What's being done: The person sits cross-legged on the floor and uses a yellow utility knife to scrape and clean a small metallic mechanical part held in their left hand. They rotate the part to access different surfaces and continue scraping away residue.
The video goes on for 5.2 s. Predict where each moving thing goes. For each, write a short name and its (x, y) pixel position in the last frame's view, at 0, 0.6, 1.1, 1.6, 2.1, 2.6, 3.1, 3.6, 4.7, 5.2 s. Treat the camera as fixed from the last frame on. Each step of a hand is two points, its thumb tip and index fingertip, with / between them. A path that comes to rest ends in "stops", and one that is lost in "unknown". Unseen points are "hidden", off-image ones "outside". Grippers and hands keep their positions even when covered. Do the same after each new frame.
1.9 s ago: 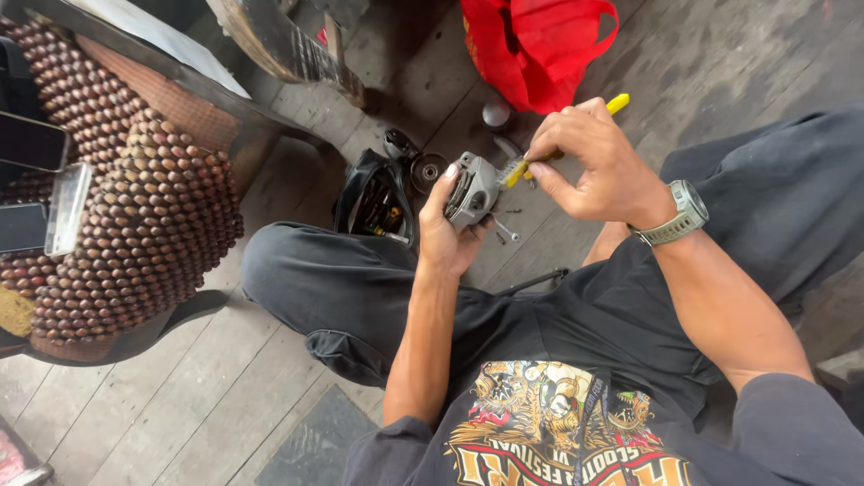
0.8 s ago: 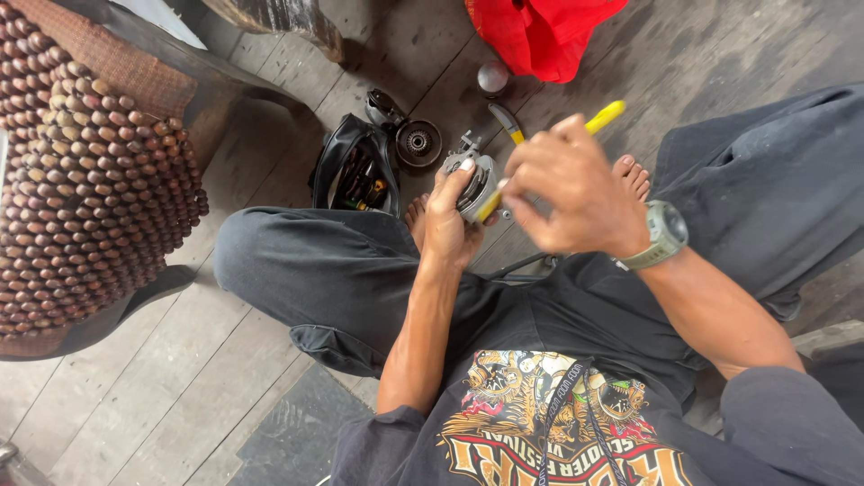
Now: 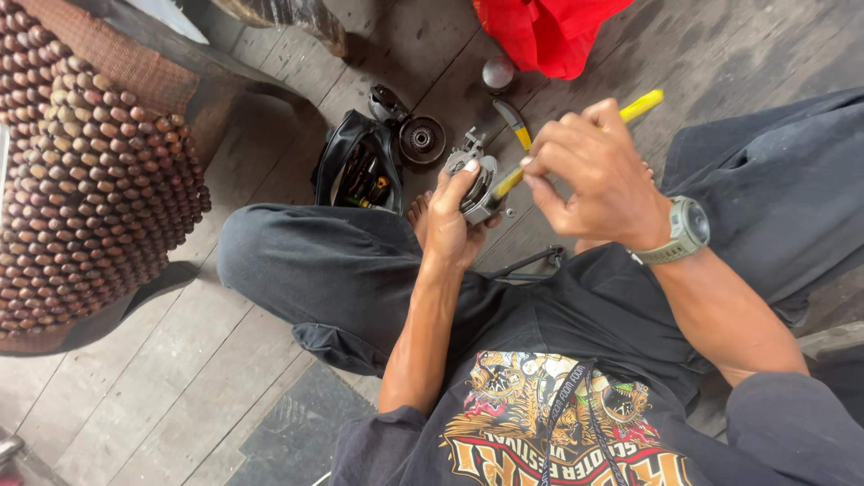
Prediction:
gray metal mechanical part: (479, 190) (478, 190) (481, 193) (479, 188) (483, 190) (476, 183) (468, 178) stops
yellow-handled wire brush: (576, 144) (572, 152) (552, 171) (563, 159) (560, 164) (575, 161) (525, 198) (530, 203) (531, 211) (577, 149)
left hand: (472, 164)/(472, 162) (473, 163)/(471, 170) (475, 162)/(477, 170) (474, 162)/(479, 167) (478, 162)/(481, 166) (466, 155)/(470, 163) (460, 157)/(460, 163) (457, 160)/(459, 158) (456, 158)/(457, 151) (463, 167)/(461, 138)
right hand: (527, 170)/(539, 178) (522, 176)/(538, 187) (507, 198)/(519, 207) (515, 178)/(529, 185) (510, 186)/(530, 199) (539, 164)/(539, 173) (503, 197)/(515, 208) (503, 200)/(524, 216) (502, 203)/(516, 213) (529, 166)/(532, 167)

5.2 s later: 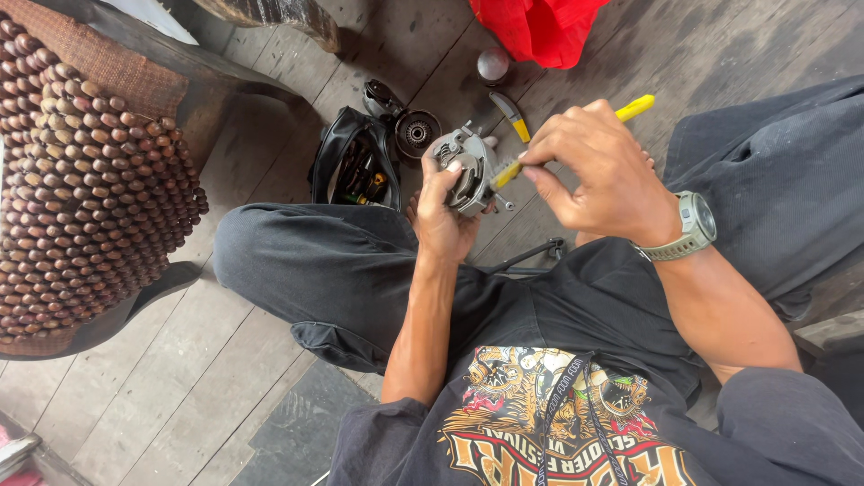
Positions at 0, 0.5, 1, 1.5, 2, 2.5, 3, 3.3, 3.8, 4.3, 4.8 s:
gray metal mechanical part: (462, 170) (461, 175) (467, 175) (457, 174) (452, 173) (448, 171) (440, 168) (440, 167) (444, 165) (456, 165) (453, 165)
yellow-handled wire brush: (571, 143) (562, 153) (573, 157) (562, 172) (559, 178) (559, 180) (555, 176) (555, 180) (566, 169) (554, 190) (559, 184)
left hand: (457, 164)/(455, 134) (455, 165)/(447, 143) (464, 167)/(453, 141) (456, 163)/(434, 136) (450, 162)/(430, 139) (446, 156)/(419, 144) (437, 158)/(407, 154) (433, 161)/(404, 152) (442, 163)/(410, 137) (449, 166)/(418, 116) (447, 167)/(415, 112)
right hand: (522, 163)/(526, 163) (517, 172)/(520, 177) (521, 177)/(529, 183) (515, 190)/(524, 194) (511, 192)/(519, 200) (509, 186)/(519, 197) (509, 179)/(520, 189) (510, 184)/(523, 195) (520, 172)/(533, 183) (507, 204)/(519, 213) (511, 200)/(523, 209)

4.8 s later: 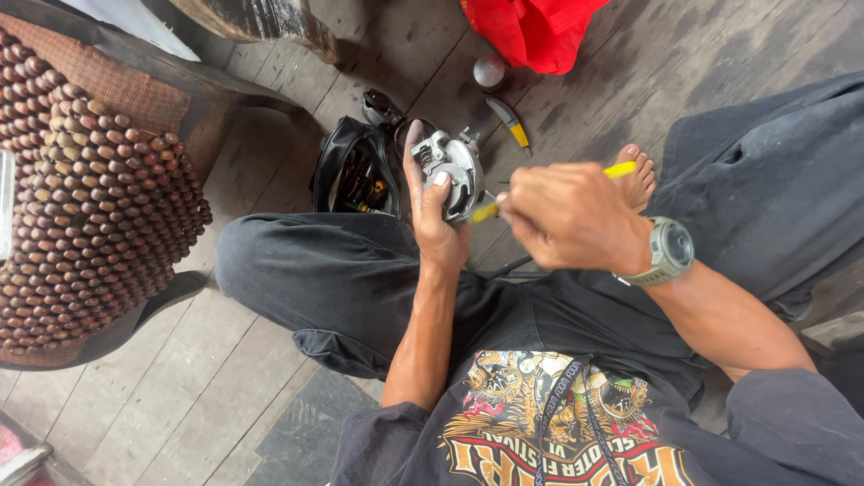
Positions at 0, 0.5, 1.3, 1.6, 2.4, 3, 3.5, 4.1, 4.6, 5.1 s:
gray metal mechanical part: (450, 173) (458, 184) (456, 188) (464, 180) (452, 167) (461, 171) (463, 178) (471, 180) (478, 187) (476, 187)
yellow-handled wire brush: (553, 190) (568, 176) (571, 176) (557, 186) (567, 180) (570, 167) (573, 167) (569, 182) (566, 143) (569, 177)
left hand: (443, 175)/(412, 122) (442, 185)/(436, 115) (439, 188)/(439, 122) (455, 191)/(436, 125) (444, 178)/(411, 123) (445, 176)/(440, 118) (455, 185)/(447, 121) (456, 189)/(459, 123) (456, 185)/(476, 127) (457, 180)/(474, 136)
right hand: (506, 207)/(518, 216) (524, 185)/(530, 189) (522, 178)/(531, 191) (535, 178)/(534, 174) (558, 184)/(550, 183) (530, 171)/(523, 170) (533, 171)/(540, 185) (527, 192)/(535, 207) (556, 142)/(550, 141) (525, 182)/(530, 194)

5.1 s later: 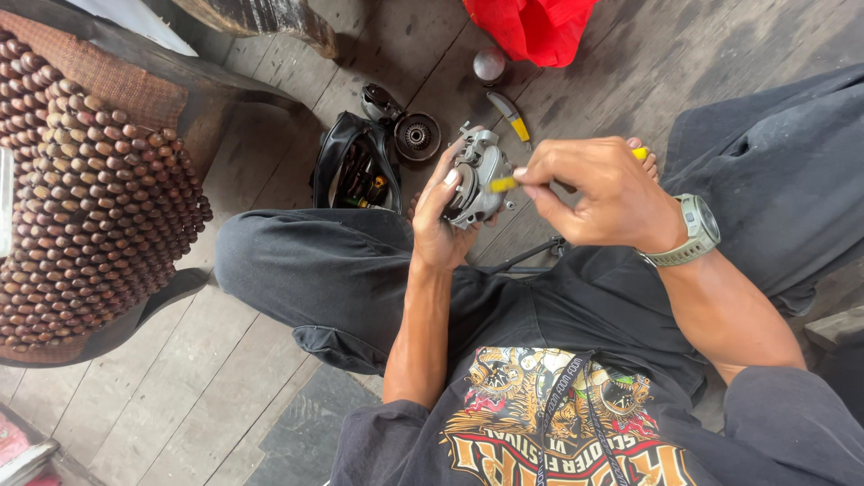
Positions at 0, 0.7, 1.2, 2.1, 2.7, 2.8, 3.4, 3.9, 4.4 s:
gray metal mechanical part: (474, 181) (472, 180) (470, 186) (482, 182) (498, 190) (497, 193) (498, 199) stops
yellow-handled wire brush: (567, 170) (578, 159) (583, 161) (577, 132) (590, 136) (578, 152) (591, 140) (586, 150) (583, 160)
left hand: (454, 174)/(471, 130) (452, 178)/(472, 123) (453, 189)/(473, 128) (508, 222)/(467, 139) (526, 209)/(507, 163) (527, 213)/(509, 166) (529, 210)/(508, 174) (529, 211)/(509, 177) (526, 213)/(505, 185)
right hand: (522, 175)/(528, 188) (533, 164)/(542, 181) (538, 162)/(544, 184) (561, 135)/(562, 124) (543, 161)/(548, 171) (535, 185)/(542, 196) (536, 165)/(547, 183) (534, 175)/(545, 195) (529, 182)/(542, 203)

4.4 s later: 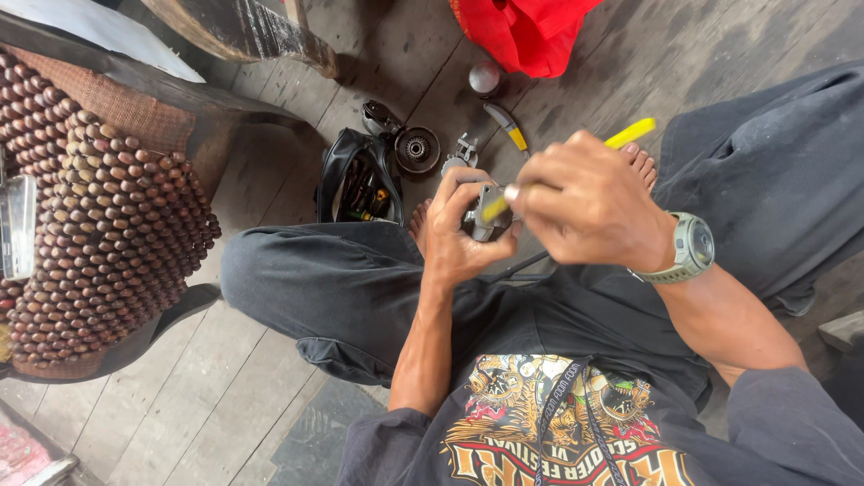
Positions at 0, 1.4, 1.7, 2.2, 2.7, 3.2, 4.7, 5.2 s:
gray metal mechanical part: (487, 213) (449, 206) (453, 207) (456, 211) (462, 204) (481, 209) stops
yellow-handled wire brush: (568, 169) (547, 121) hidden hidden hidden (523, 147) stops
yellow utility knife: (509, 127) (509, 127) (488, 112) (481, 95) (511, 88) (522, 198) (512, 234) (516, 236)
left hand: (517, 221)/(496, 195) (490, 207)/(456, 174) (488, 208)/(459, 166) (490, 210)/(464, 183) (497, 208)/(462, 191) (516, 214)/(473, 192) (509, 213)/(476, 193) (509, 213)/(476, 193)
right hand: (517, 191)/(530, 211) (552, 138)/(557, 117) (521, 124)/(534, 113) (520, 113)/(535, 102) (561, 104)/(567, 71) (535, 193)/(536, 173) (502, 229)/(512, 195) (505, 226)/(514, 196)

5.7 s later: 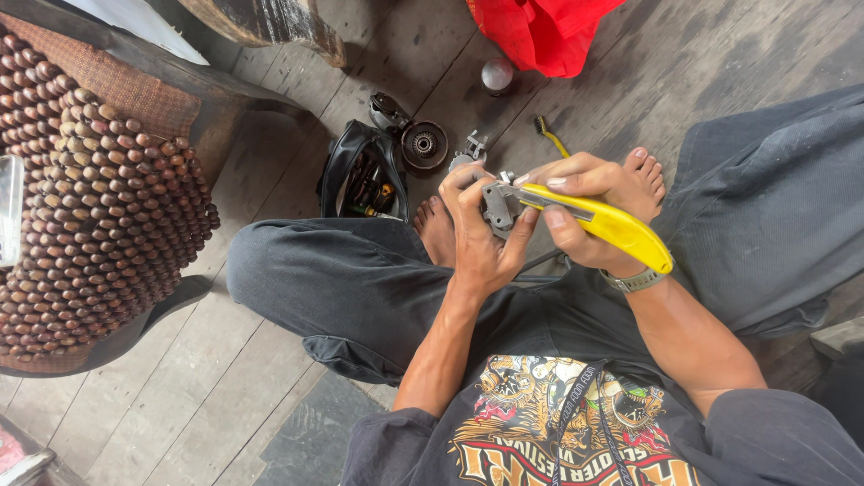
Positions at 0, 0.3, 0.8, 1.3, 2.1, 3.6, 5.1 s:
right hand: (547, 219)/(549, 189) (536, 227)/(539, 195) (531, 231)/(539, 201) (534, 225)/(543, 194) (540, 222)/(547, 190) (560, 208)/(564, 176) (527, 228)/(536, 193)

